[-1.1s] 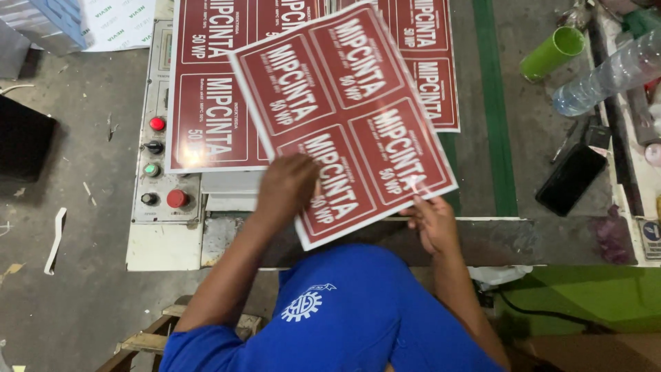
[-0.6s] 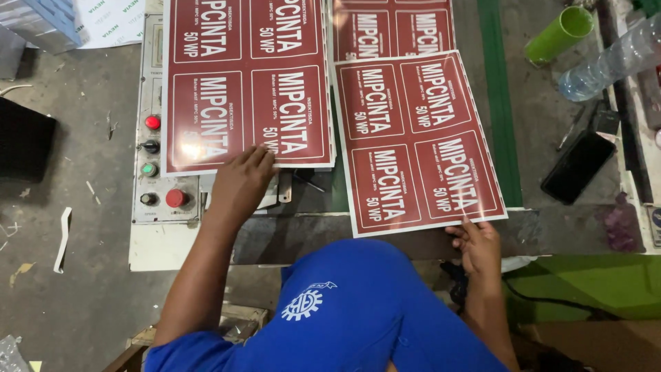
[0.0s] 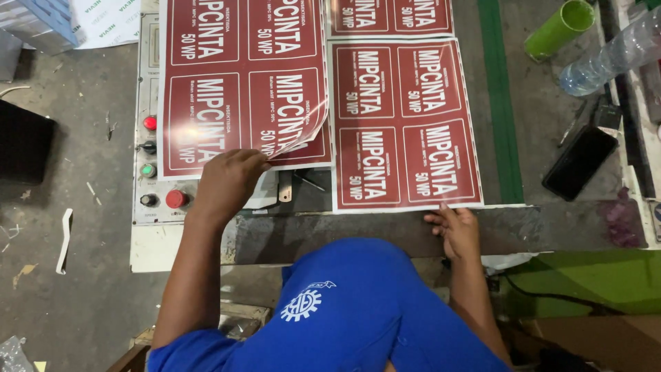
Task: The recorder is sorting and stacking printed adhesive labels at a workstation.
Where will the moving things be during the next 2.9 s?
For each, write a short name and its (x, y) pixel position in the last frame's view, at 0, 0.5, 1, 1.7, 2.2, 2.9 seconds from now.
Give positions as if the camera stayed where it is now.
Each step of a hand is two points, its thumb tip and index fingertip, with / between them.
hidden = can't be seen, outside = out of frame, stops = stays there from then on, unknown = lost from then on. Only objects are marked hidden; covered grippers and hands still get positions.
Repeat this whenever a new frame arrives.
red MIPCINTA label sheet: (404, 124) (378, 74) (378, 74) (378, 74) (378, 74) hidden
red MIPCINTA label sheet: (244, 67) (232, 66) (299, 104) (412, 131) (398, 122) (389, 63)
left hand: (265, 164)/(262, 161) (241, 154)/(237, 146) (351, 201)/(348, 189) (269, 174)/(271, 161) (285, 174)/(278, 163) (142, 191)/(137, 190)
right hand: (442, 204)/(439, 203) (445, 189)/(439, 182) (375, 179)/(369, 171) (461, 213)/(461, 203) (448, 197)/(447, 192) (423, 204)/(421, 194)

